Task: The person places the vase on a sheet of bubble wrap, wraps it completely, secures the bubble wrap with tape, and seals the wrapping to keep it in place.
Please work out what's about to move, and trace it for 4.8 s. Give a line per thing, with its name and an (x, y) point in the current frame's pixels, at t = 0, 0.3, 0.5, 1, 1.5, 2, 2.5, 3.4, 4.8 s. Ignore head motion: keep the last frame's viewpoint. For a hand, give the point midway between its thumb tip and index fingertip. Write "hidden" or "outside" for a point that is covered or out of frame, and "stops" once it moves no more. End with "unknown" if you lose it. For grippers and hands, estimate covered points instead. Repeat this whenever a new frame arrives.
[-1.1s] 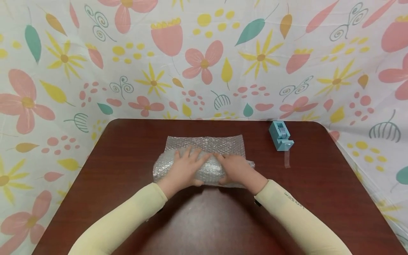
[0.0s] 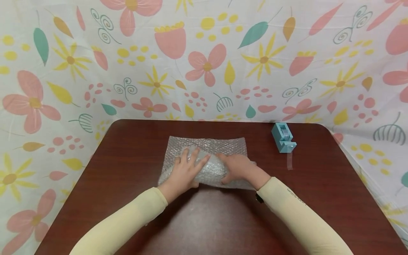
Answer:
left hand: (211, 170) (210, 171) (208, 170) (210, 171) (210, 172) (210, 168) (212, 167) (215, 167) (219, 165)

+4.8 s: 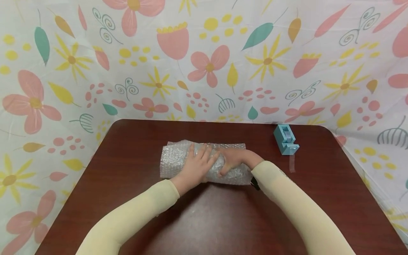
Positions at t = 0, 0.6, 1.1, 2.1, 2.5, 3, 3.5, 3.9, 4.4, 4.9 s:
bubble-wrapped vase: (206, 163) (206, 161) (206, 160) (208, 158) (208, 158) (209, 155) stops
left hand: (220, 167) (221, 163) (221, 165) (222, 162) (222, 161) (223, 159) stops
right hand: (222, 163) (222, 161) (223, 159) (228, 161) (229, 160) (230, 157) (230, 156) (230, 157) (229, 155) (228, 154)

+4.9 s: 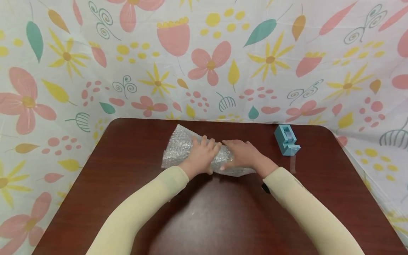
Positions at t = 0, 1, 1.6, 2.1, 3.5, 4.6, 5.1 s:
bubble-wrapped vase: (207, 154) (209, 158) (210, 158) (210, 156) (208, 152) (212, 165) (211, 164)
right hand: (228, 155) (232, 164) (233, 162) (234, 159) (234, 154) (231, 168) (232, 167)

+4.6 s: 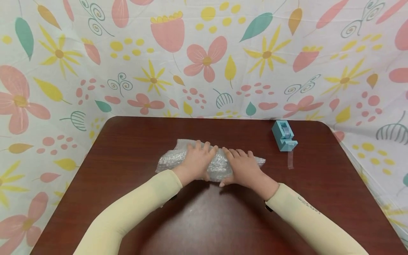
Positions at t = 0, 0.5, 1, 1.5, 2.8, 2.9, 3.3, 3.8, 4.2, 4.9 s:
bubble-wrapped vase: (209, 162) (208, 162) (209, 160) (208, 156) stops
left hand: (220, 163) (221, 161) (222, 157) (226, 159) (222, 155) (223, 156) (223, 154) (224, 159) (223, 159) (225, 153)
right hand: (229, 165) (230, 165) (231, 161) (231, 157) (231, 153) (231, 153) (229, 154) (229, 163) (229, 164) (231, 158)

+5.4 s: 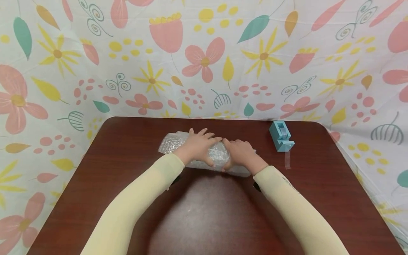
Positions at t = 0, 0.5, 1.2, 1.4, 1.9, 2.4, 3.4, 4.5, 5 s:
left hand: (225, 152) (222, 157) (223, 155) (223, 154) (222, 150) (218, 148) (214, 145) (210, 150) (207, 146)
right hand: (229, 155) (229, 154) (229, 155) (228, 153) (224, 151) (226, 147) stops

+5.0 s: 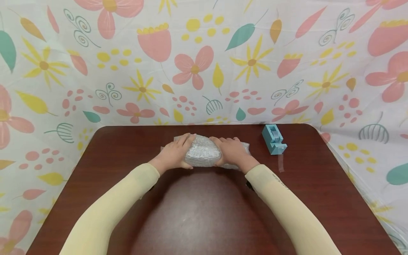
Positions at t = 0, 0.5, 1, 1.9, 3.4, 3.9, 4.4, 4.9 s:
bubble-wrapped vase: (203, 151) (203, 151) (204, 152) (207, 155) (204, 161) (203, 161) (204, 165) (207, 170)
left hand: (201, 152) (200, 153) (203, 154) (204, 157) (204, 163) (205, 163) (207, 161) (209, 166)

